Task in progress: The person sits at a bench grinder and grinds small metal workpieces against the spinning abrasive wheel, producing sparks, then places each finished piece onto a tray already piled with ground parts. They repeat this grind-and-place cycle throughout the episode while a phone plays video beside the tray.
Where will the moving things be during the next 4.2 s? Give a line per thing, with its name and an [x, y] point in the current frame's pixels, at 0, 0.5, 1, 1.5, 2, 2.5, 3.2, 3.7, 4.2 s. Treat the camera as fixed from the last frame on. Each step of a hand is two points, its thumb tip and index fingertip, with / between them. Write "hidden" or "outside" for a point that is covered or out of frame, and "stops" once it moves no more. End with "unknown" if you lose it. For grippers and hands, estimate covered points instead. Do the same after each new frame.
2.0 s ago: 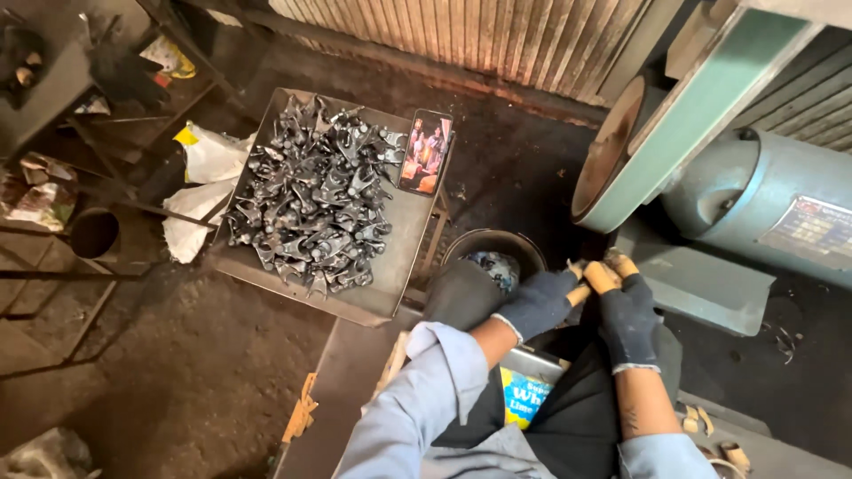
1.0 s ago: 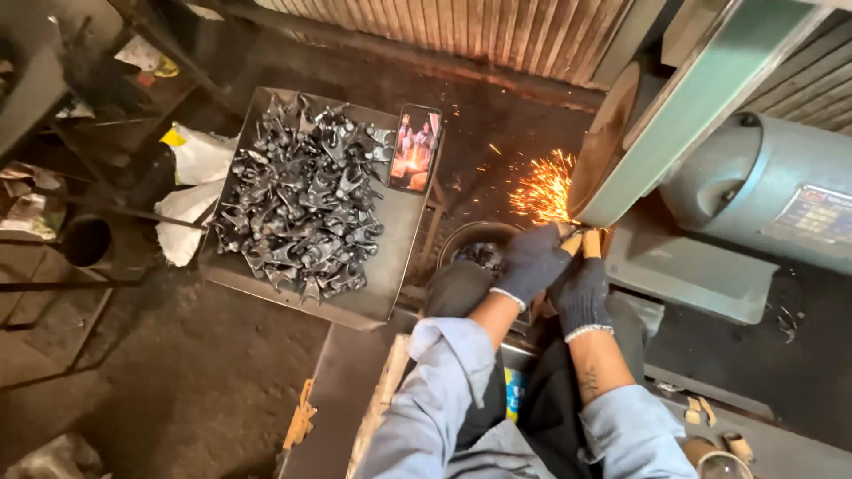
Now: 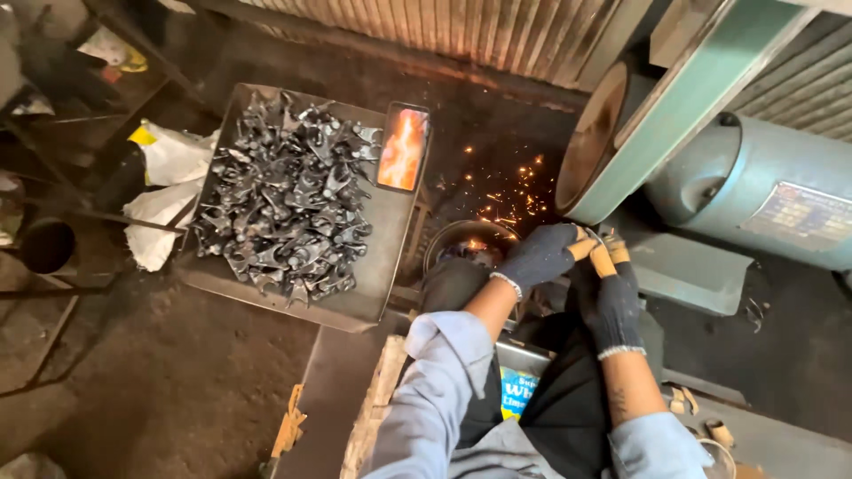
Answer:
forked metal workpiece: [595, 236] [560, 271] [565, 238] [568, 268] [578, 262] [573, 249] [565, 229] [583, 228] hidden
left hand: [589, 245]/[587, 239] [552, 297]/[561, 262] [565, 248]/[570, 245] [556, 301]/[545, 241] [579, 292]/[586, 277] [572, 270]/[584, 253] [547, 265]/[550, 249] [607, 235]/[607, 242] [370, 230]/[368, 231]
right hand: [599, 248]/[593, 237] [557, 287]/[559, 279] [562, 247]/[553, 239] [555, 282]/[550, 271] [583, 280]/[570, 259] [562, 270]/[562, 245] [564, 231]/[557, 233] [609, 215]/[597, 218] [518, 287]/[521, 268]

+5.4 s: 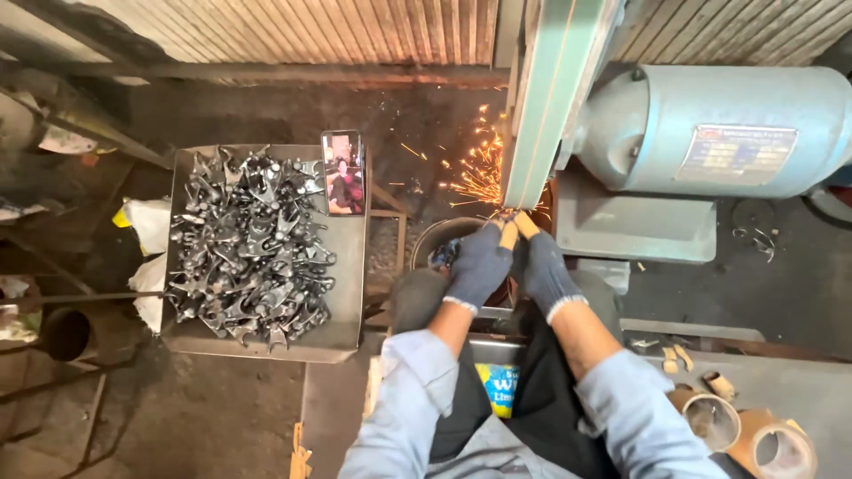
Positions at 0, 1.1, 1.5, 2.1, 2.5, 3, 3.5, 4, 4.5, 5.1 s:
forked metal workpiece: [510, 214] [534, 244] [512, 213] [524, 218] [511, 209] [548, 220] [537, 234] [533, 243] [534, 269] [519, 220]
left hand: [507, 235]/[500, 229] [529, 262]/[526, 255] [506, 236]/[507, 224] [523, 233]/[517, 219] [509, 222]/[513, 210] [543, 232]/[540, 226] [540, 248]/[548, 234] [527, 267]/[538, 231] [541, 295]/[541, 256] [520, 233]/[533, 227]
right hand: [520, 213]/[505, 215] [531, 246]/[547, 220] [510, 212]/[505, 222] [533, 218]/[516, 212] [519, 213]/[508, 216] [556, 227]/[540, 220] [529, 261]/[525, 224] [515, 268]/[533, 218] [545, 274]/[524, 264] [519, 234]/[515, 235]

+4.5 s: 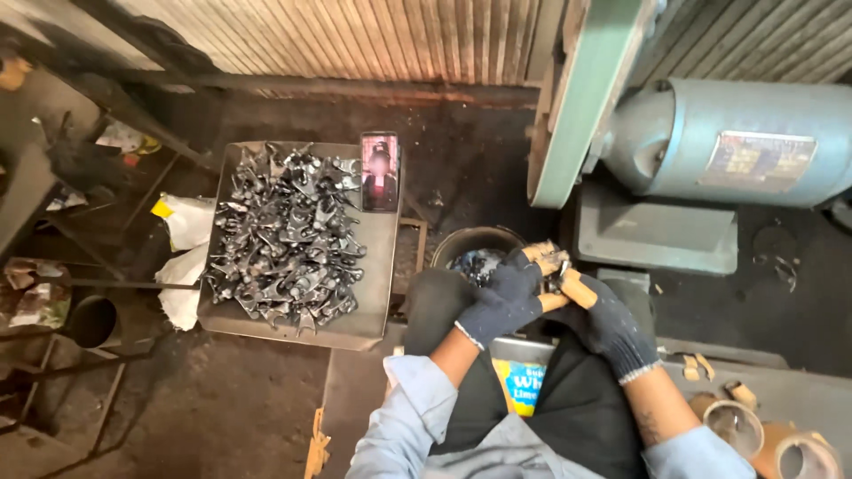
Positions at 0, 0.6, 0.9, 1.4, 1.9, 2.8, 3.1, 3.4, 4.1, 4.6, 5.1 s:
forked metal workpiece: [558, 271] [543, 227] [547, 244] [538, 228] [564, 219] hidden hidden hidden hidden hidden hidden
forked metal workpiece: hidden hidden hidden hidden hidden [526, 263] [544, 265] [540, 218] [552, 215] [577, 251] [553, 243]
left hand: [565, 296]/[565, 258] [544, 240]/[556, 235] [554, 285]/[559, 253] [534, 254]/[540, 243] [587, 230]/[585, 223] [541, 289]/[533, 247] [538, 266]/[536, 279] [547, 222]/[538, 228] [550, 227]/[552, 225] [563, 282]/[544, 252] [546, 265]/[548, 252]
right hand: [568, 277]/[547, 268] [543, 239]/[538, 241] [549, 251]/[533, 249] [548, 225]/[539, 229] [585, 209]/[575, 213] [537, 267]/[529, 254] [551, 267]/[540, 255] [536, 233]/[535, 221] [560, 222]/[550, 222] [595, 245]/[594, 231] [556, 244]/[545, 244]

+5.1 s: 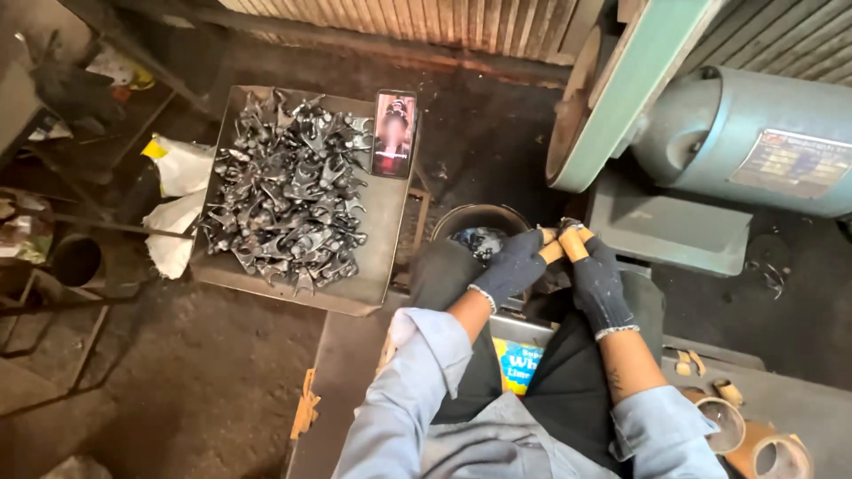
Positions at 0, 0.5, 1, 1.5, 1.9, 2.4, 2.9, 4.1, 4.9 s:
forked metal workpiece: [564, 228] [556, 204] [563, 202] [549, 195] [587, 208] [574, 237] [564, 210] stops
left hand: [554, 249]/[557, 236] [545, 227]/[545, 220] [559, 215]/[552, 206] [544, 208]/[546, 199] [584, 217]/[581, 213] [568, 260]/[576, 231] [567, 228]/[574, 214] [565, 235]/[576, 225] [552, 251]/[571, 247]
right hand: [568, 229]/[555, 228] [557, 202]/[549, 212] [572, 204]/[555, 199] [557, 203]/[544, 204] [597, 219]/[588, 208] [568, 250]/[561, 225] [558, 214]/[553, 212] [553, 234]/[554, 215] [578, 216]/[565, 222]

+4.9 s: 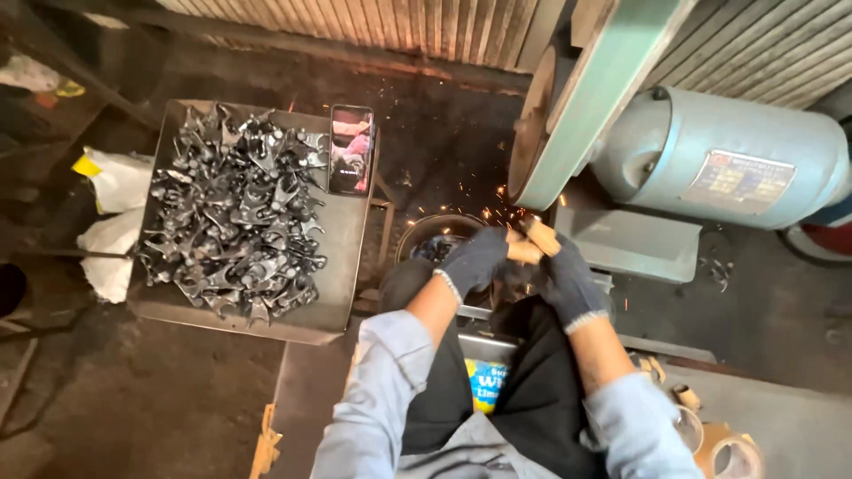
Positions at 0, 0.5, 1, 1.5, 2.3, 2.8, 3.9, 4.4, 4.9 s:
forked metal workpiece: [522, 228] [551, 216] hidden hidden hidden hidden hidden hidden hidden
forked metal workpiece: hidden hidden hidden [512, 269] [535, 216] [550, 215] [525, 218] [522, 217] [543, 222]
left hand: [514, 263]/[532, 258] [543, 243]/[540, 221] [354, 244]/[354, 240] [516, 281]/[507, 274] [525, 227]/[529, 218] [554, 222]/[557, 219] [516, 239]/[505, 232] [519, 227]/[527, 223] [535, 231]/[538, 220]
right hand: [538, 228]/[526, 234] [568, 210]/[555, 208] [464, 292]/[469, 265] [528, 277]/[524, 261] [541, 230]/[536, 225] [563, 216]/[558, 208] [535, 213]/[519, 209] [530, 221]/[517, 220] [555, 232]/[543, 227]

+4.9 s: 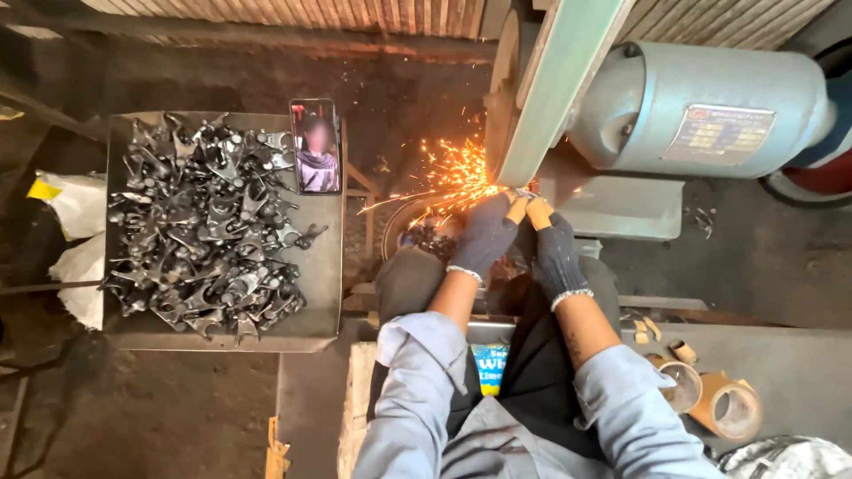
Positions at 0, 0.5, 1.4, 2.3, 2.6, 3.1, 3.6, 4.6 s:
forked metal workpiece: [523, 194] [516, 224] [512, 242] [508, 217] [501, 217] [504, 202] [525, 192] hidden
forked metal workpiece: [309, 237] [309, 237] [309, 237] [309, 237] [309, 237] [309, 237] [309, 237] [497, 248]
left hand: [516, 204]/[519, 192] [513, 250]/[516, 209] [523, 266]/[500, 212] [503, 243]/[518, 211] [512, 253]/[508, 214] [497, 241]/[503, 229] [526, 210]/[518, 200] [491, 257]/[478, 254]
right hand: [536, 203]/[525, 200] [518, 243]/[518, 217] [519, 252]/[499, 244] [500, 234]/[497, 204] [504, 222]/[494, 217] [515, 203]/[501, 209] [542, 180]/[533, 174] [500, 254]/[495, 243]

